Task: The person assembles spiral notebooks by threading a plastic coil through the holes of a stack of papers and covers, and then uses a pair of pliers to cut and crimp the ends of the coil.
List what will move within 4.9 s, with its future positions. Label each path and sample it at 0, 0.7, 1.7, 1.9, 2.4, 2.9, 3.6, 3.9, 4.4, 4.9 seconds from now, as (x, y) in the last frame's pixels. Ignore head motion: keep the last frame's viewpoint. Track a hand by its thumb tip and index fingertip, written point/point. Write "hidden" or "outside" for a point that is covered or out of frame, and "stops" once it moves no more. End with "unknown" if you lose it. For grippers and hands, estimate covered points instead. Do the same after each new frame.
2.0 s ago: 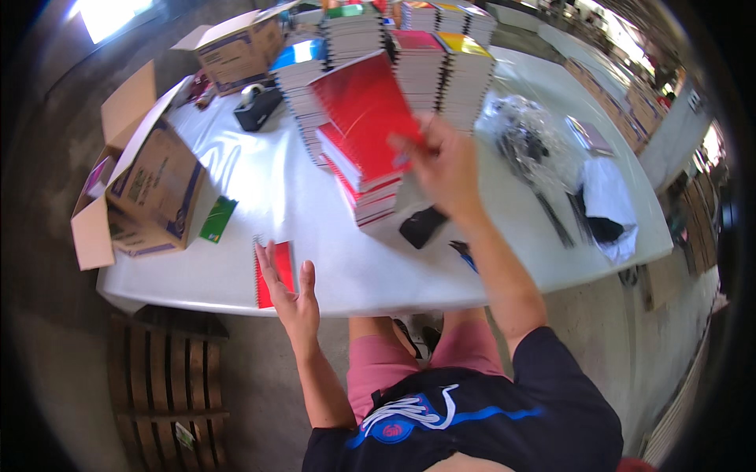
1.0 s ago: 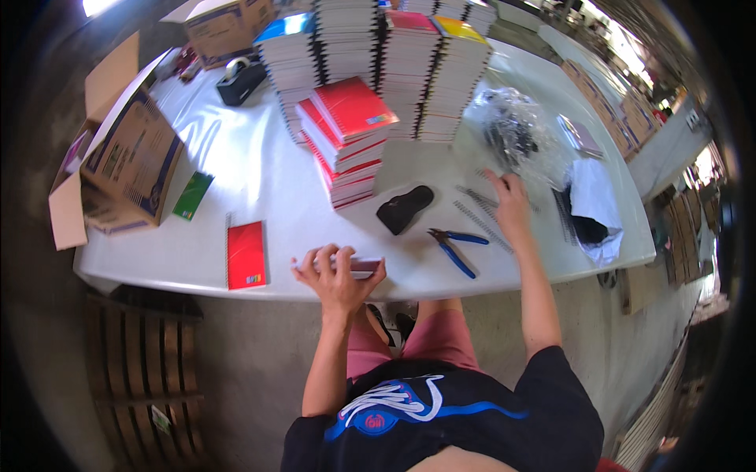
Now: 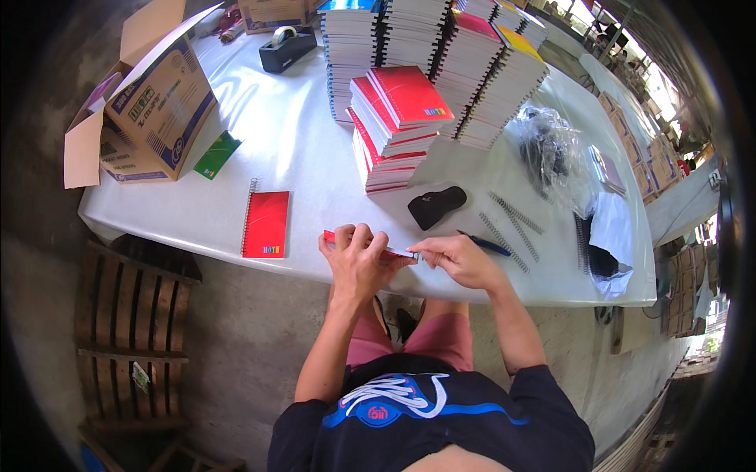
red notebook: (369, 248) (385, 253) (375, 253) (385, 258) (387, 256) (392, 256) (381, 232) (387, 229) (368, 246) (316, 267)
black rubber pad: (436, 206) (435, 207) (425, 264) (437, 246) (387, 235) (388, 234) (403, 211) stops
blue-handled pliers: (484, 244) (484, 244) (484, 244) (484, 244) (484, 244) (484, 244) (451, 274) (404, 270) (425, 272) (465, 255)
spiral binding coil: (425, 255) (443, 273) (440, 286) (436, 278) (415, 263) (406, 255) (387, 226) (393, 221) (369, 230) (311, 226)
left hand: (410, 261)/(382, 245) (413, 265)/(379, 245) (409, 265)/(374, 241) (405, 263)/(368, 235) (404, 266)/(358, 224) (398, 258)/(359, 226) (374, 244)/(361, 233) (376, 251)/(365, 239) (353, 244)/(330, 244) (289, 240)/(270, 223)
right hand: (423, 254)/(410, 245) (450, 217)/(430, 203) (429, 258)/(420, 245) (422, 244)/(413, 231) (404, 245)/(386, 234) (407, 234)/(391, 219) (441, 277)/(443, 245) (403, 294)/(391, 268) (420, 292)/(418, 260) (325, 242)/(327, 189)

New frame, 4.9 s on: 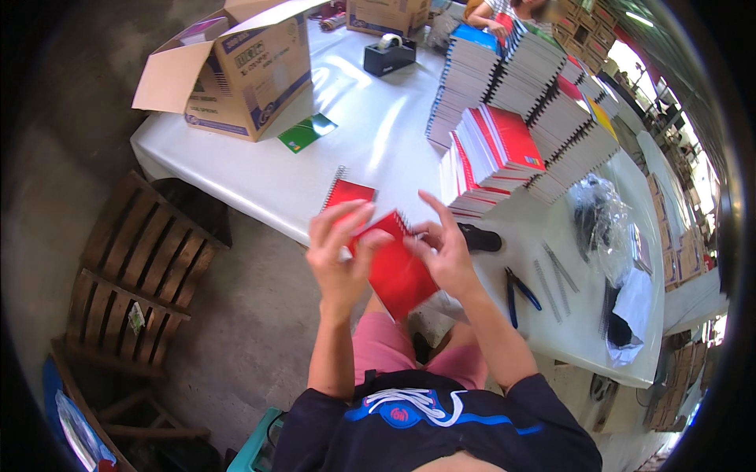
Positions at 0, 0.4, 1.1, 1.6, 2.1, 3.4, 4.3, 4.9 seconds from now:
red notebook: (396, 265) (349, 211) stops
red notebook: (515, 138) (515, 138) (508, 139) (532, 118) (447, 271) (440, 275) stops
black rubber pad: (477, 238) (477, 238) (477, 238) (477, 238) (477, 238) (477, 238) (481, 294) (485, 297)
spiral binding coil: (405, 227) (364, 235) (367, 225) stops
spiral binding coil: (547, 290) (547, 290) (547, 290) (547, 290) (538, 274) (485, 286) (501, 323) (496, 322)
left hand: (383, 233)/(370, 212) (348, 237)/(333, 219) (333, 243)/(329, 222) (404, 210)/(371, 167) (442, 270)/(452, 260) (476, 292)/(457, 269) (469, 297)/(446, 275) (470, 296)/(443, 266)
right hand: (408, 246)/(421, 198) (365, 211)/(371, 179) (515, 143)/(534, 138) (526, 146)/(549, 139) (540, 279)/(545, 266) (491, 291)/(490, 276) (489, 290)/(486, 281) (479, 285)/(476, 271)

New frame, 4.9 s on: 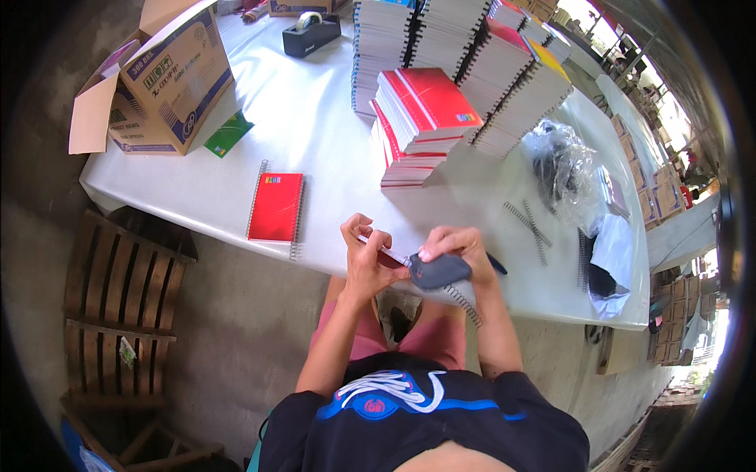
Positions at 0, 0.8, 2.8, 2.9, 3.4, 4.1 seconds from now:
red notebook: (385, 255) (398, 249) (410, 271) (411, 271) (413, 251) (394, 228)
black rubber pad: (438, 271) (422, 256) (406, 249) (396, 248) (473, 199) (473, 199)
blue-handled pliers: (495, 263) (495, 263) (495, 263) (495, 263) (472, 262) (427, 270)
spiral binding coil: (456, 296) (431, 248) (430, 277) (430, 276) (415, 241) (406, 223)
left hand: (424, 271)/(387, 244) (420, 259)/(402, 241) (415, 276)/(379, 230) (414, 274)/(378, 233) (398, 247)/(392, 236) (393, 251)/(384, 233)
right hand: (431, 257)/(424, 244) (426, 278)/(439, 252) (415, 247)/(401, 234) (421, 243)/(407, 231) (471, 275)/(485, 251) (418, 290)/(420, 259)

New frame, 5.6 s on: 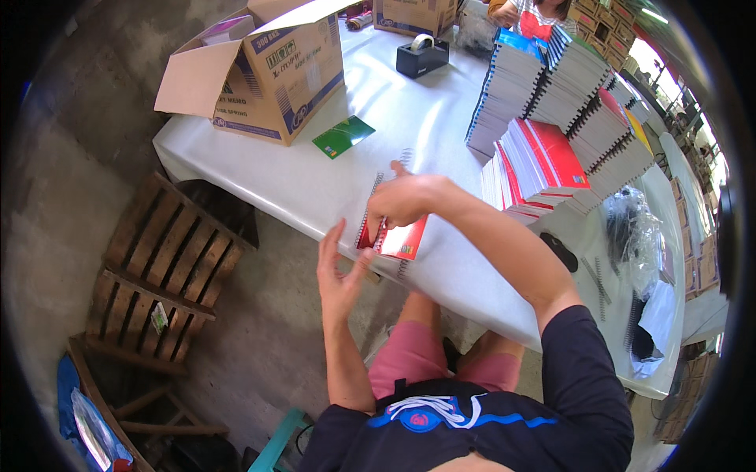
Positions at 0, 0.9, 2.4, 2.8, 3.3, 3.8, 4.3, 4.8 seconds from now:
red notebook: (556, 156) (562, 150) (477, 272) (479, 269) (482, 273) (490, 280) (492, 281) (498, 282)
black rubber pad: (560, 251) (560, 251) (560, 251) (560, 251) (560, 251) (570, 278) (518, 284) (540, 281)
spiral binding coil: (595, 280) hidden (538, 281) (536, 290) (531, 295) (540, 304) (544, 315) (531, 307)
left hand: (373, 253)/(341, 223) (366, 249)/(368, 228) (503, 283)/(491, 271) (505, 286)/(493, 269) (504, 295)/(489, 264) stops
right hand: (393, 228)/(372, 235) (559, 159)/(574, 154) (528, 281)/(528, 271) (527, 289)/(522, 282) (523, 298)/(515, 286) (549, 285)/(550, 271) (528, 283)/(521, 272) (529, 286)/(527, 274)

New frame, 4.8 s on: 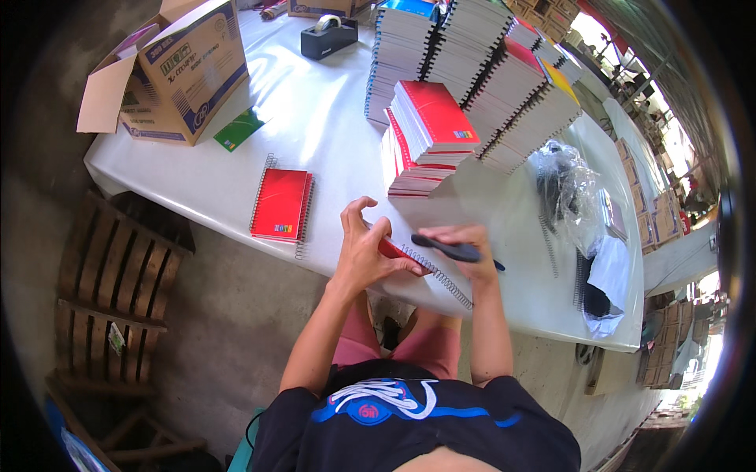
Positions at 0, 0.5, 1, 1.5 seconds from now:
black rubber pad: (446, 248) (412, 257) (400, 229) (449, 201)
spiral binding coil: (439, 276) (447, 279) (428, 260) (412, 234)
left hand: (418, 268)/(387, 237) (414, 268)/(380, 230) (414, 268)/(371, 217) (414, 254)/(377, 221)
right hand: (438, 254)/(430, 241) (429, 245)/(417, 233) (412, 236)/(398, 225) (440, 230)/(445, 209)

